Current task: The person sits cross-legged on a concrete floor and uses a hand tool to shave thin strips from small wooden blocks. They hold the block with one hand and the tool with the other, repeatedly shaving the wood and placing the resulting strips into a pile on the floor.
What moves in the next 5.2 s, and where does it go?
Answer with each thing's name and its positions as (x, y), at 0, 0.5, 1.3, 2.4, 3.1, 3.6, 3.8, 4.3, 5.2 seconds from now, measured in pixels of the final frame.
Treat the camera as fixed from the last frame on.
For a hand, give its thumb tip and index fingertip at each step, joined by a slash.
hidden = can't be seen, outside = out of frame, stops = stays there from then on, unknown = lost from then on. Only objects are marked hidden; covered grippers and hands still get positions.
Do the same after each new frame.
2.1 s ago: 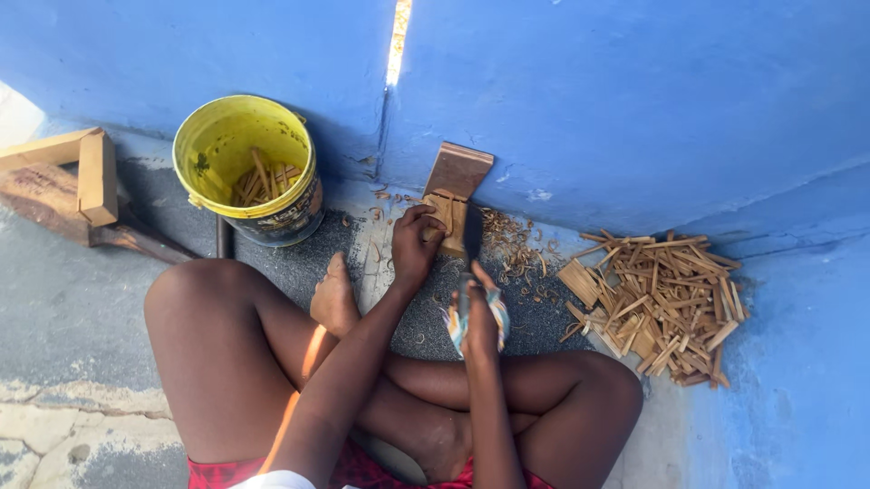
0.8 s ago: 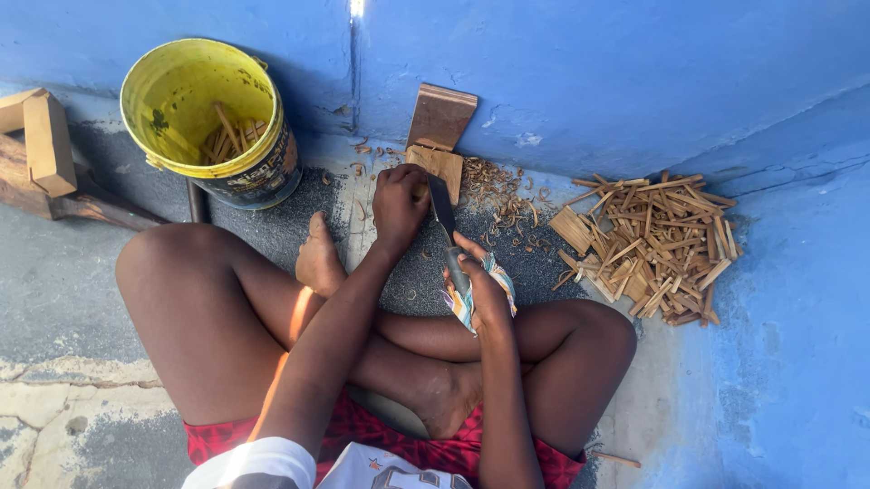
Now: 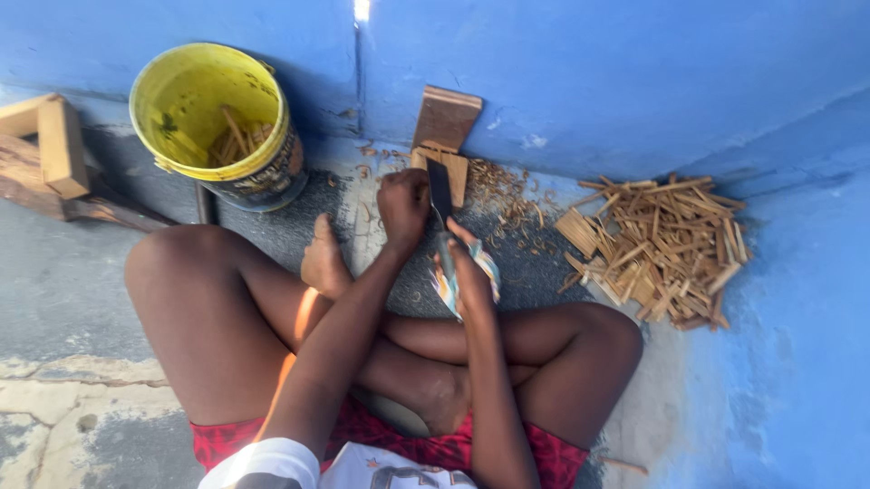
wide chisel with cloth-wrapped handle: (443, 228) (445, 233) (438, 217) (447, 236) (442, 220) (445, 228) (445, 228) (444, 231) (479, 235)
thin wooden stick: (431, 170) (439, 160) hidden (437, 160) (439, 156) (440, 153) (443, 158) (437, 156) (435, 163)
right hand: (453, 247)/(453, 226) (453, 243)/(452, 221) (442, 223)/(441, 203) (458, 254)/(452, 231) (452, 238)/(452, 217) (454, 240)/(451, 217) (452, 239)/(451, 217) (451, 242)/(450, 219) (485, 251)/(486, 227)

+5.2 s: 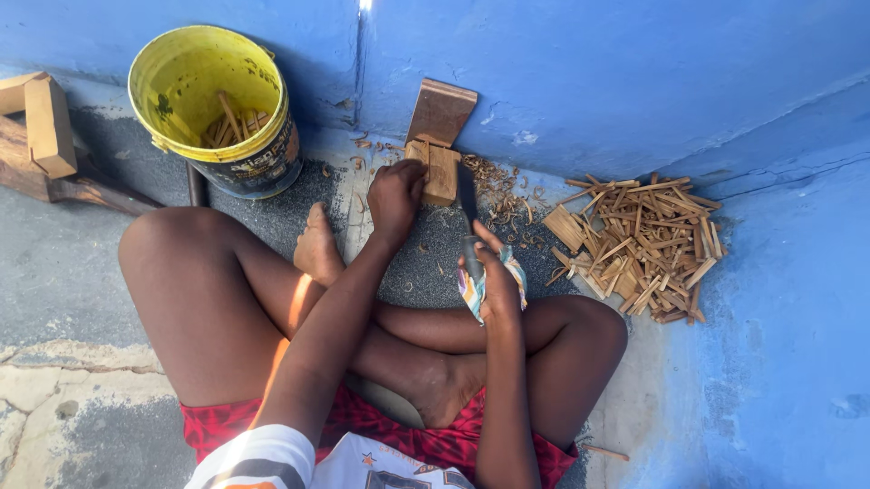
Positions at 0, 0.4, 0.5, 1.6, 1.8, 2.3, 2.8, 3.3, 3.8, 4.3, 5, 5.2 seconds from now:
wide chisel with cloth-wrapped handle: (470, 230) (447, 235) (443, 234) (435, 236) (436, 228) (433, 222) (427, 204) (431, 208) (464, 226) (437, 232) (430, 207) (432, 207)
right hand: (476, 245)/(476, 222) (455, 249)/(450, 226) (451, 250)/(446, 227) (442, 252)/(441, 226) (443, 244)/(444, 220) (439, 236)/(438, 213) (434, 218)/(435, 195) (440, 222)/(440, 200) (471, 241)/(470, 218) (447, 248)/(441, 225) (439, 221)/(434, 196) (439, 223)/(434, 198)

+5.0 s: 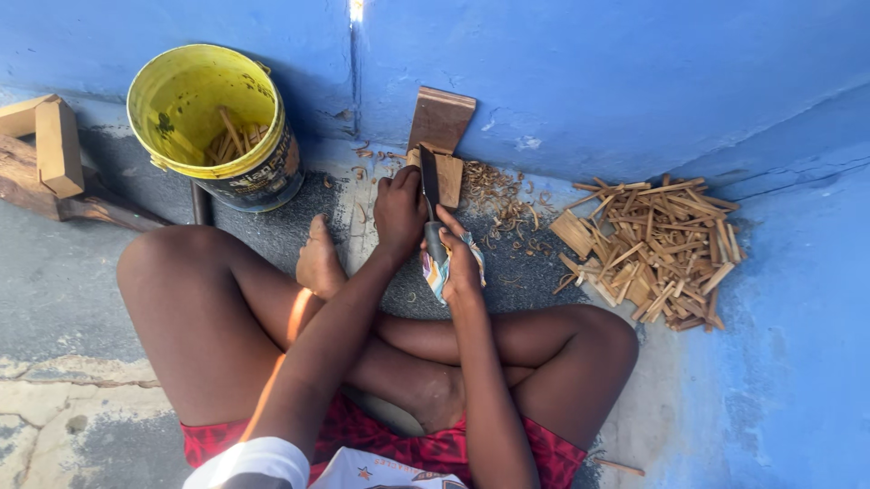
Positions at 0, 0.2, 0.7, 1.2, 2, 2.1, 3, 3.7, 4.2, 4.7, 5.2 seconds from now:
wide chisel with cloth-wrapped handle: (432, 217) (434, 218) (504, 234) (495, 233) (508, 262) (494, 248) (446, 253) (444, 253) (445, 251) (440, 249) (491, 258)
thin wooden stick: hidden hidden hidden hidden hidden hidden hidden hidden hidden (693, 205) (650, 311)
left hand: (420, 194)/(419, 174) (419, 191)/(419, 174) (424, 184)/(427, 164) (371, 120)/(363, 99) (554, 233)/(576, 216) (594, 243)/(599, 225) (650, 208)/(654, 201) (647, 204)/(647, 199) (643, 206)/(648, 204) (688, 215)/(696, 218) (628, 311)/(664, 302)
right hand: (442, 232)/(437, 206) (441, 234)/(437, 208) (505, 248)/(512, 229) (497, 249)/(502, 227) (503, 293)/(519, 263) (484, 294)/(495, 266) (443, 298)/(450, 274) (448, 290)/(455, 266) (453, 291)/(460, 268) (450, 285)/(457, 263) (472, 267)/(483, 241)

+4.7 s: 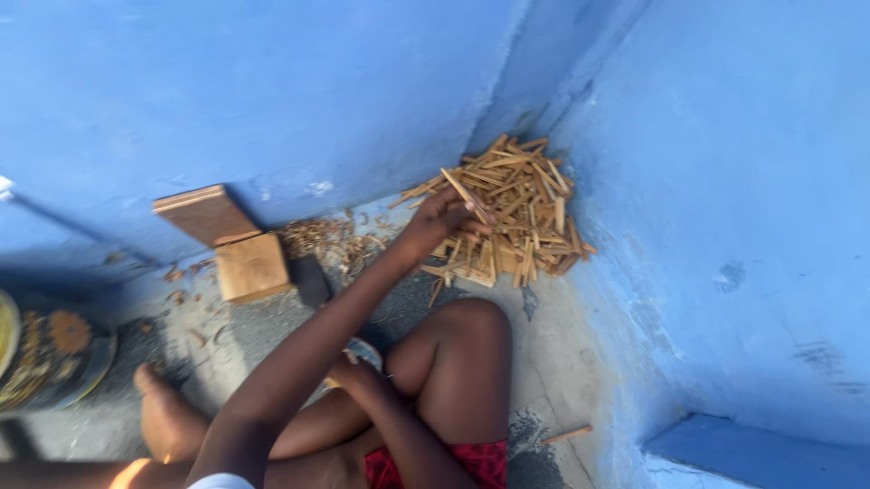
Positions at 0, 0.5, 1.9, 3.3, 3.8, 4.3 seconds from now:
wide chisel with cloth-wrapped handle: (326, 319) (360, 311) (342, 316) (306, 321) (300, 313) (301, 315)
thin wooden stick: (465, 196) (373, 350) (270, 246) stops
left hand: (471, 203)/(483, 201) (365, 364)/(413, 329) (249, 260)/(254, 261) (283, 276)/(225, 251) (295, 318)/(281, 279) (298, 316)/(280, 274)
right hand: (352, 347)/(350, 323) (346, 328)/(345, 299) (341, 348)/(344, 310) (309, 340)/(305, 311) (305, 336)/(301, 311) (302, 332)/(299, 309)

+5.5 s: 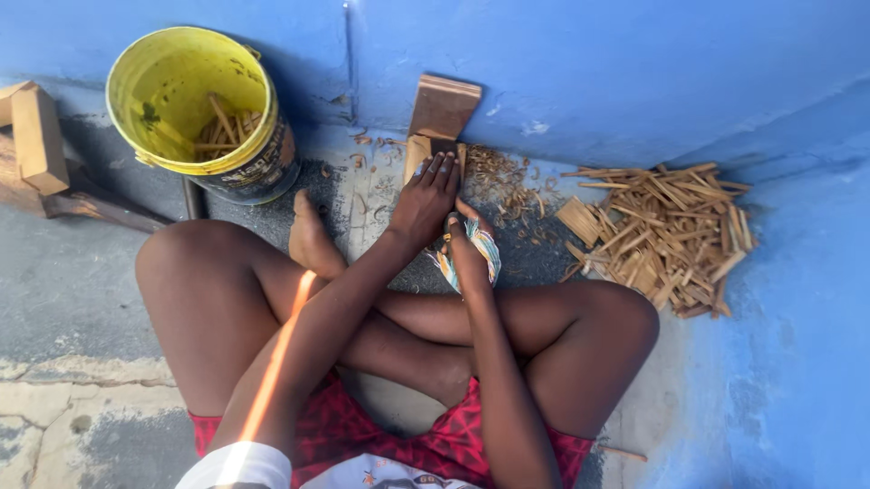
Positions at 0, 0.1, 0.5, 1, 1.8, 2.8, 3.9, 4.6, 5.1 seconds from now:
wide chisel with cloth-wrapped handle: (449, 205) (451, 208) (458, 232) (449, 205) (494, 223) (466, 224) (454, 238) (447, 228) (450, 204)
left hand: (444, 207)/(453, 156) (448, 207)/(458, 163) (456, 224)/(461, 185) (446, 206)/(451, 159) (438, 193)/(448, 165) (435, 183)/(433, 162) (438, 187)/(410, 128) (437, 238)/(455, 196) (438, 214)/(458, 165)
right hand: (449, 218)/(452, 199) (452, 224)/(455, 202) (463, 246)/(461, 226) (449, 219)/(451, 201) (496, 234)/(499, 212) (471, 238)/(471, 214) (455, 250)/(454, 228) (444, 248)/(444, 232) (448, 208)/(450, 194)

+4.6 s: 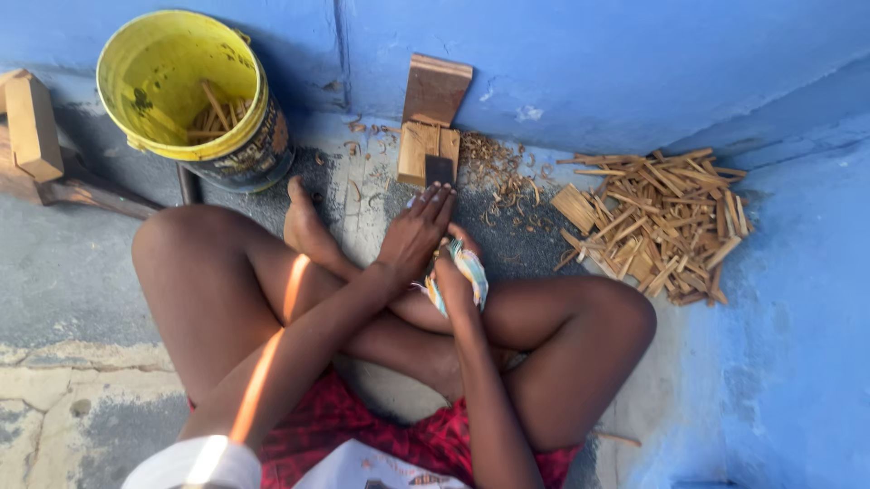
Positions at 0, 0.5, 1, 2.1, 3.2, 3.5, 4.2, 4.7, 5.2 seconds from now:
wide chisel with cloth-wrapped handle: (443, 223) (446, 198) (446, 202) (454, 234) (440, 214) (446, 204) (451, 219) (443, 197) (445, 198)
left hand: (433, 233)/(450, 190) (434, 208)/(454, 159) (434, 184)/(411, 129) (428, 180)/(417, 139) (435, 219)/(445, 168) (438, 211)/(449, 166) (444, 210)/(456, 177) (435, 198)/(449, 153) (440, 200)/(446, 155)
right hand: (439, 243)/(440, 226) (444, 202)/(447, 189) (447, 208)/(449, 186) (459, 245)/(458, 224) (440, 234)/(441, 213) (447, 216)/(450, 195) (456, 234)/(454, 212) (442, 210)/(440, 195) (448, 214)/(445, 194)

